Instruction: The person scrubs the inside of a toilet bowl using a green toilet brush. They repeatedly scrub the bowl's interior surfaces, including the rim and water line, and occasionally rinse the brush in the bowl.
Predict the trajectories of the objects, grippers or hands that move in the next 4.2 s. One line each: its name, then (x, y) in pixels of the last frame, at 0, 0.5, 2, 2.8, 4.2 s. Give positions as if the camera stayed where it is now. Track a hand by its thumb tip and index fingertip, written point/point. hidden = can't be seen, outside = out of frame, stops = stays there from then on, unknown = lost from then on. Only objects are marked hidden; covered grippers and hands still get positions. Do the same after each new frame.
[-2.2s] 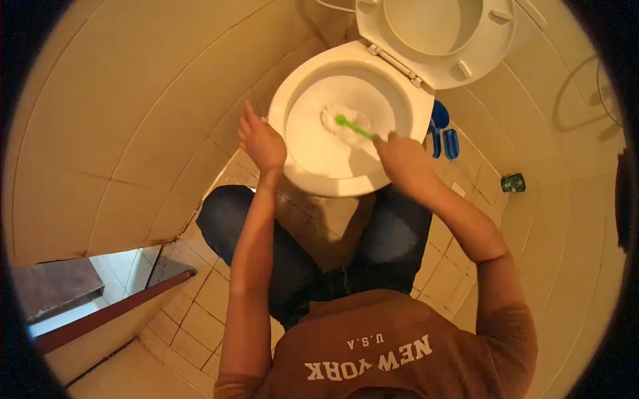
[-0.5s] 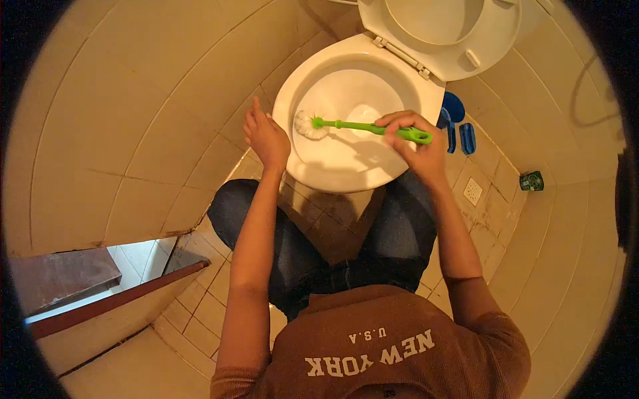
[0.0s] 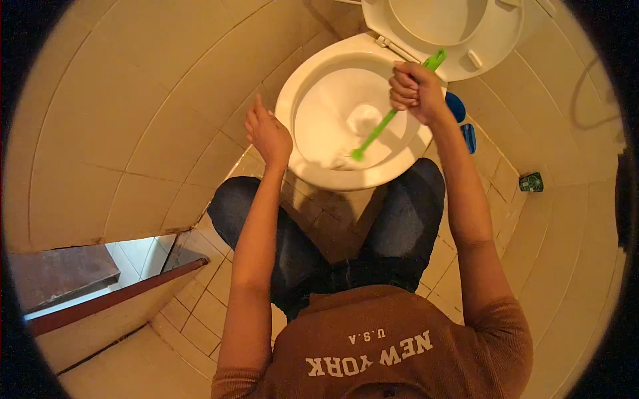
green toilet brush with white bristles: (386, 120) (381, 123) (388, 128) (377, 143) (338, 115)
right hand: (400, 61)/(420, 86) (404, 100)/(410, 123) (398, 80)/(415, 105) (337, 167)/(344, 164) (338, 162)/(335, 158)

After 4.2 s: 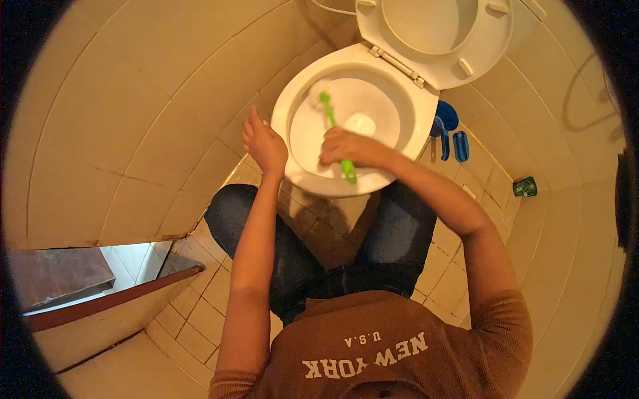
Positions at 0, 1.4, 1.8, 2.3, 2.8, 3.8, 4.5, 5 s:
green toilet brush with white bristles: (332, 124) (363, 95) (360, 115) (366, 96) (339, 114) (399, 135) (371, 129) (405, 144)
right hand: (332, 169)/(329, 166) (350, 90)/(345, 92) (346, 119)/(352, 117) (365, 89)/(362, 93) (337, 132)/(332, 128) (399, 144)/(399, 141) (375, 137)/(372, 134) (415, 150)/(414, 149)

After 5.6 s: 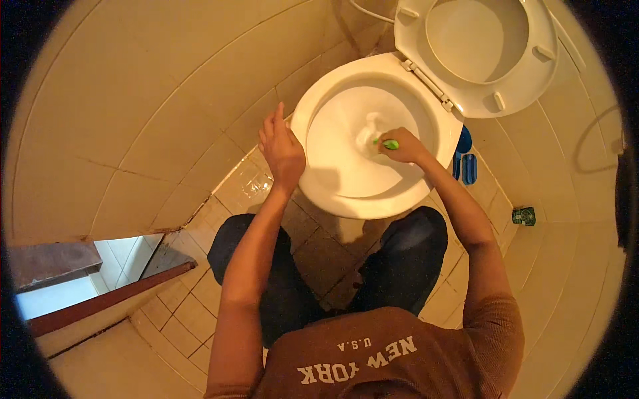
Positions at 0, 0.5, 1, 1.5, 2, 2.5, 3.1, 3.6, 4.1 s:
green toilet brush with white bristles: (384, 144) (376, 154) (382, 131) (320, 191) (376, 181) (386, 159) (368, 136) (372, 148) (336, 142)
left hand: (288, 125)/(282, 103) (292, 83)/(264, 71) (291, 58)/(265, 42) (288, 47)/(273, 34) (332, 329)/(378, 296) (327, 341)/(377, 310) (323, 359)/(383, 334) (235, 83)/(225, 23) (299, 85)/(284, 71)
right hand: (377, 149)/(384, 148) (382, 103)/(388, 136) (341, 142)/(344, 141) (308, 198)/(316, 196) (343, 196)/(353, 192) (379, 170)/(383, 163) (365, 155)/(365, 149) (361, 159)/(371, 157) (343, 177)/(347, 168)

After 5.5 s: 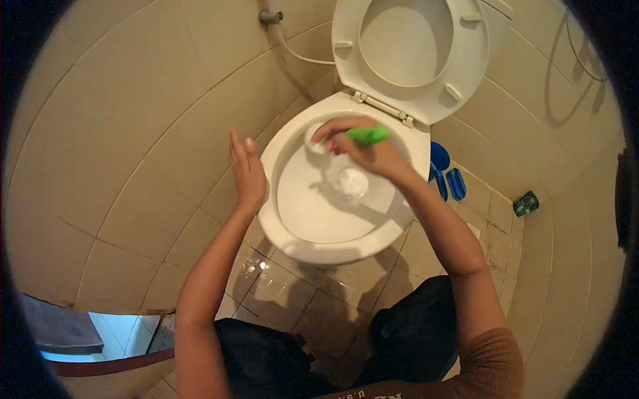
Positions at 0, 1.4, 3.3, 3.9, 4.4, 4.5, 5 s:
green toilet brush with white bristles: (344, 140) (390, 145) (384, 126) (374, 124) (323, 168) (301, 228) (317, 267)
left hand: (250, 140)/(233, 129) (312, 198)/(300, 155) (336, 237)/(334, 230) (346, 233)/(341, 205) (218, 213)/(182, 188) (188, 230)/(159, 207) (162, 236)/(151, 228)
right hand: (332, 139)/(322, 142) (378, 116)/(385, 136) (414, 146)/(407, 134) (397, 152)/(390, 135) (367, 205)/(348, 176) (365, 265)/(333, 234) (400, 300)/(362, 272)

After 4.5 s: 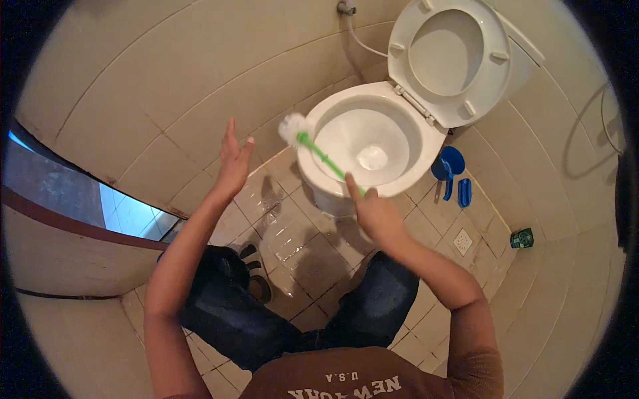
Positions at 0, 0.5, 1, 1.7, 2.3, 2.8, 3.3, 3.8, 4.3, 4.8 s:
green toilet brush with white bristles: (329, 163) (332, 189) (340, 186) (352, 165) (336, 196) (312, 204) (329, 223) (335, 223) (336, 231) (369, 244)
left hand: (250, 138)/(230, 118) (227, 138)/(214, 133) (238, 138)/(225, 129) (235, 150)/(228, 140) (269, 173)/(263, 169) (312, 200)/(326, 205) (334, 218)/(341, 228) (341, 220)/(349, 232) (337, 232)/(350, 241) (374, 247)/(378, 257)
right hand: (366, 205)/(350, 174) (381, 236)/(361, 202) (385, 232)/(370, 201) (371, 188)/(369, 176) (368, 242)/(363, 221) (348, 255)/(342, 231) (362, 277)/(359, 254) (369, 278)/(367, 258) (368, 288)/(367, 266) (389, 309)/(391, 288)

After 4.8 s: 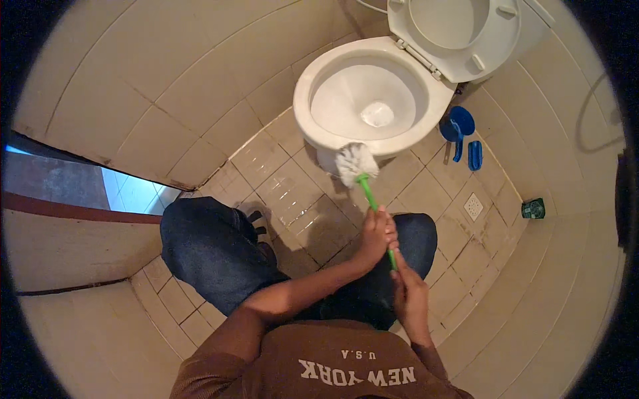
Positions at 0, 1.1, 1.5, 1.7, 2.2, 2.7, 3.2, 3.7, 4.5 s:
green toilet brush with white bristles: (373, 203) (411, 177) (381, 188) (367, 185) (407, 146) (379, 168) (307, 177) (414, 132) (419, 141)
left hand: (379, 207)/(383, 218) (419, 181)/(420, 189) (384, 174)/(393, 186) (345, 197)/(368, 217) (392, 168)/(395, 184) (366, 191)/(366, 204) (293, 213)/(297, 225) (416, 150)/(412, 160) (415, 155)/(406, 167)
right hand: (395, 275)/(397, 251) (419, 245)/(426, 222) (372, 250)/(382, 227) (356, 229)/(363, 216) (391, 141)/(399, 147) (363, 162)/(370, 168) (288, 177)/(298, 184) (405, 120)/(409, 127) (412, 126)/(414, 136)

